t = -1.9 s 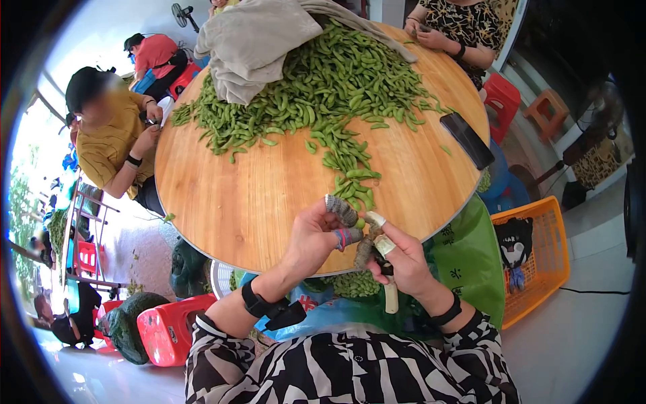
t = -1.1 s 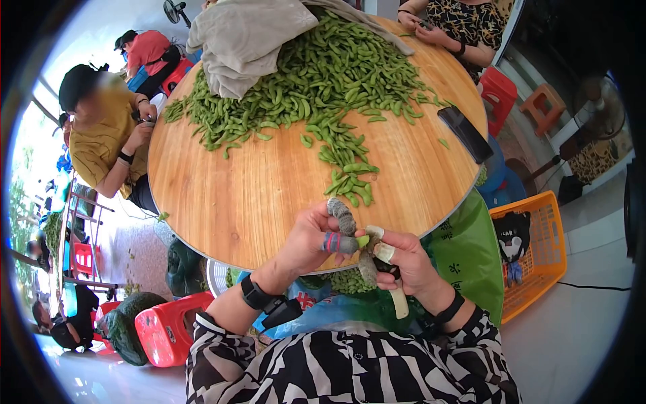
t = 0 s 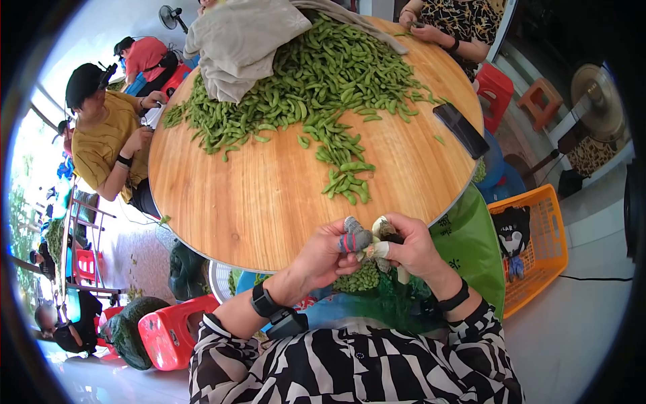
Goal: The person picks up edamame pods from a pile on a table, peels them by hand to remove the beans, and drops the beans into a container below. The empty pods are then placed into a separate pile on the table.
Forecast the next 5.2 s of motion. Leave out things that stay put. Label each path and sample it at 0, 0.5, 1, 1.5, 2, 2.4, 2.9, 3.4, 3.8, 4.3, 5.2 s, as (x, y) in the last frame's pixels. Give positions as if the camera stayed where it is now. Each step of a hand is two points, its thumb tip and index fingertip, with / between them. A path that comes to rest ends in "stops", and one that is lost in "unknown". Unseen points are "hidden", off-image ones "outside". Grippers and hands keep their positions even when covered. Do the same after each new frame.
small knife with cream handle: (400, 263) (396, 259) (399, 260) (413, 271) (401, 274) (397, 277) (396, 279) (385, 275) (386, 274) (394, 279) (399, 268)
green edamame pod: hidden hidden hidden hidden hidden hidden hidden (361, 219) (365, 221) (371, 226) (371, 241)
small bunch of edamame pods: (340, 151) (340, 151) (340, 151) (344, 153) (334, 174) (335, 176) stops
left hand: (362, 234)/(361, 236) (367, 251)/(369, 255) (271, 292)/(268, 286) (335, 133)/(334, 124) (300, 177)/(307, 164) (309, 188)/(310, 178) (298, 187)/(297, 177) (357, 234)/(355, 214) (357, 236)/(358, 222) (355, 232)/(357, 215) (358, 231)/(358, 231)
right hand: (374, 248)/(377, 236) (382, 264)/(384, 248) (393, 267)/(387, 257) (398, 258)/(388, 250) (390, 249)/(373, 238) (387, 249)/(369, 238) (383, 248)/(366, 237) (379, 234)/(361, 213) (379, 236)/(362, 216) (390, 234)/(369, 219) (381, 246)/(375, 231)

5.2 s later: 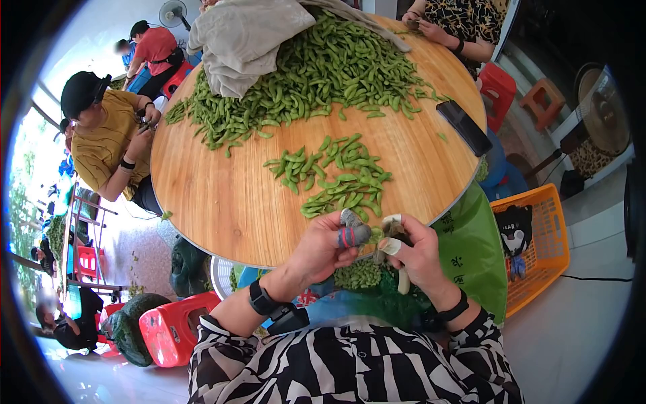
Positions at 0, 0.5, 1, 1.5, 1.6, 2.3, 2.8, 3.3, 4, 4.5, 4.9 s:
small knife with cream handle: (402, 265) (393, 253) (393, 276) (403, 276) (400, 277) (393, 280) (398, 283) (396, 285) (387, 251) (388, 262) (389, 270)
green edamame pod: (374, 236) (375, 249) (306, 295) hidden hidden hidden hidden hidden hidden hidden hidden
green edamame pod: hidden hidden hidden hidden (338, 214) (364, 235) (369, 242) (364, 241) (367, 252) (361, 262) (268, 303)
left hand: (361, 226)/(361, 226) (367, 244)/(366, 250) (302, 297)/(296, 293) (335, 221)/(337, 209) (335, 214)/(336, 202) (356, 238)/(360, 226) (356, 249)/(360, 235) (361, 248)/(360, 240) (358, 250)/(364, 260) (354, 261)/(361, 267) (271, 307)/(270, 298)
right hand: (384, 242)/(379, 227) (375, 261)/(379, 247) (384, 278)/(383, 271) (397, 247)/(380, 240) (392, 245)/(376, 236) (380, 249)/(362, 227) (382, 248)/(362, 234) (380, 249)/(361, 233) (366, 265)/(376, 251) (369, 269)/(372, 253) (378, 276)/(378, 262)

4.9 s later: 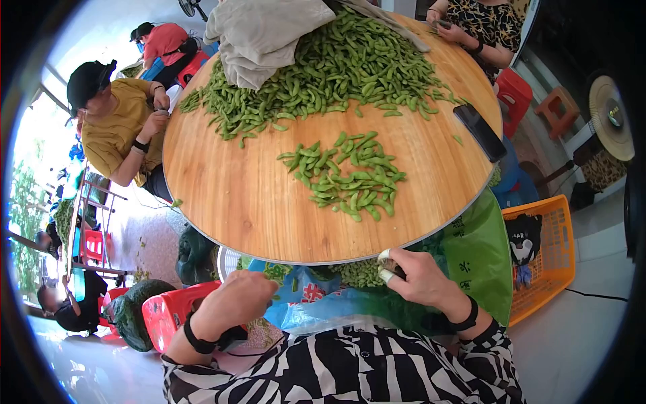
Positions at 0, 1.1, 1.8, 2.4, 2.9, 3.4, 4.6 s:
small knife with cream handle: (398, 271) (415, 278) (392, 278) (387, 279) (399, 267) (406, 269) (386, 276)
green edamame pod: hidden (355, 215) (365, 227) (362, 232) (376, 248) (353, 238) (242, 232)
left hand: (277, 301)/(276, 292) (343, 236)/(355, 224) (362, 237)/(359, 213) (354, 239)/(351, 217) (363, 246)/(366, 225) (350, 244)/(347, 217) (331, 225)/(331, 210)
right hand: (387, 276)/(387, 262) (406, 248)/(390, 242) (383, 247)/(370, 223) (378, 246)/(360, 224) (385, 257)/(374, 231) (392, 272)/(386, 253) (377, 241)/(356, 223)

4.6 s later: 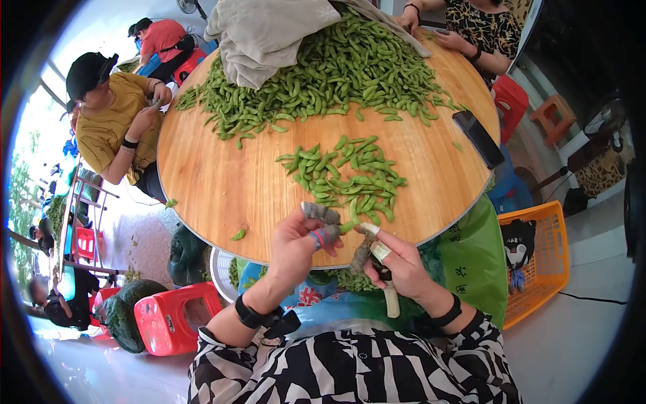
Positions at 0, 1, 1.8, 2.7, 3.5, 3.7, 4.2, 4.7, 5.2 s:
small knife with cream handle: (388, 282) (398, 284) (403, 285) (397, 272) (409, 287) (411, 289) (410, 280) (407, 285) (412, 286)
green edamame pod: (348, 226) (371, 238) (374, 245) (376, 270) hidden hidden hidden hidden hidden
green edamame pod: hidden hidden hidden (356, 214) (356, 214) (361, 208) (388, 232) (384, 232) (386, 243)
left hand: (333, 230)/(332, 215) (360, 246)/(363, 231) (362, 250)/(364, 250) (373, 265)/(371, 277) (323, 249)/(324, 241) (345, 222)/(354, 216) (378, 240)/(380, 216) (376, 238)/(370, 205) (372, 238)/(376, 213)
right hand: (379, 246)/(358, 228) (390, 241)/(368, 230) (386, 256)/(373, 241) (384, 281)/(382, 266) (396, 260)/(383, 263) (412, 254)/(396, 251) (408, 242)/(388, 223) (403, 248)/(381, 225) (403, 248)/(383, 231)

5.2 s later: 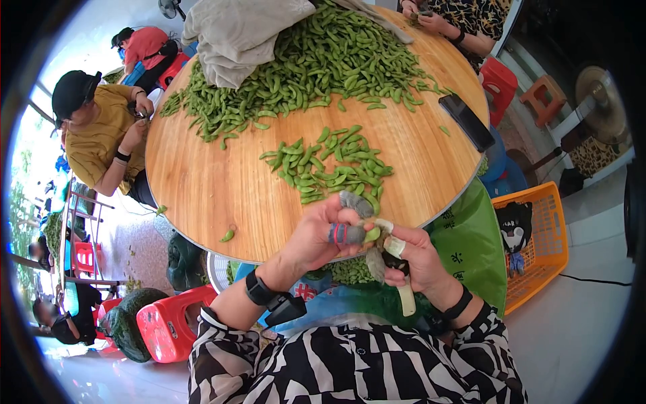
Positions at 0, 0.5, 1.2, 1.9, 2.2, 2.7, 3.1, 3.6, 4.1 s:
small knife with cream handle: (403, 278) (400, 283) (403, 256) (396, 244) (387, 248) (392, 247) (393, 256) (386, 261) (395, 271)
green edamame pod: (372, 234) (369, 227) (374, 235) (369, 249) (370, 246) (369, 253) (364, 266) hidden hidden
left hand: (358, 230)/(361, 204) (353, 241)/(362, 222) (362, 229)/(366, 237) (359, 254)/(365, 262) (356, 246)/(361, 252) (357, 254)/(366, 254) (350, 267)/(360, 258) (282, 226)/(270, 229) (286, 190)/(279, 179)
right hand: (391, 238)/(369, 222) (389, 233)/(367, 219) (372, 247)/(378, 236) (376, 255)/(376, 246) (369, 257)/(378, 243) (380, 252)/(384, 241) (383, 265)/(378, 252) (371, 264)/(367, 256) (384, 248)/(365, 237)

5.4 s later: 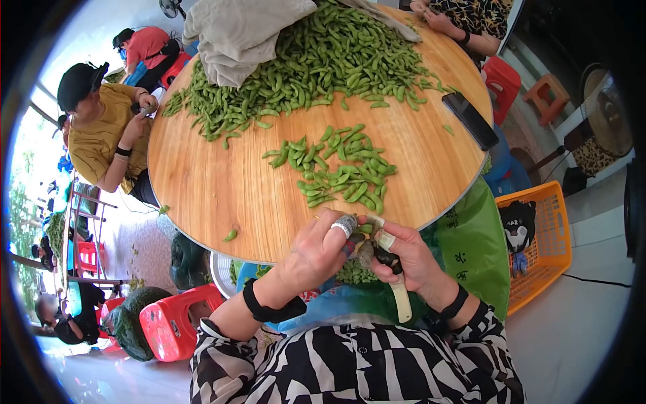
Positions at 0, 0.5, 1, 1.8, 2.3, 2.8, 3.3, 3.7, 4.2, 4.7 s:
small knife with cream handle: (398, 281) (389, 279) (392, 235) (391, 273) (395, 262) (394, 268) (394, 269) (400, 276) (398, 281) (404, 271)
green edamame pod: (365, 228) (367, 223) (372, 233) (276, 306) hidden hidden hidden hidden hidden hidden
green edamame pod: hidden hidden hidden hidden (283, 154) (365, 214) (366, 219) (368, 226) (367, 229) (368, 241)
left hand: (347, 242)/(357, 222) (355, 237)/(360, 222) (358, 232)/(358, 237) (268, 312)/(261, 305) (284, 163)/(278, 156) (357, 222)/(360, 209) (356, 228)/(361, 211) (357, 230)/(362, 215) (359, 243)/(361, 227) (357, 234)/(361, 238)
right hand: (382, 234)/(360, 220) (378, 239)/(361, 221) (367, 250)/(370, 231) (382, 284)/(382, 265) (381, 260)/(373, 245) (386, 229)/(365, 205) (388, 234)/(367, 209) (387, 235)/(365, 218) (385, 239)/(361, 222) (381, 250)/(370, 224)

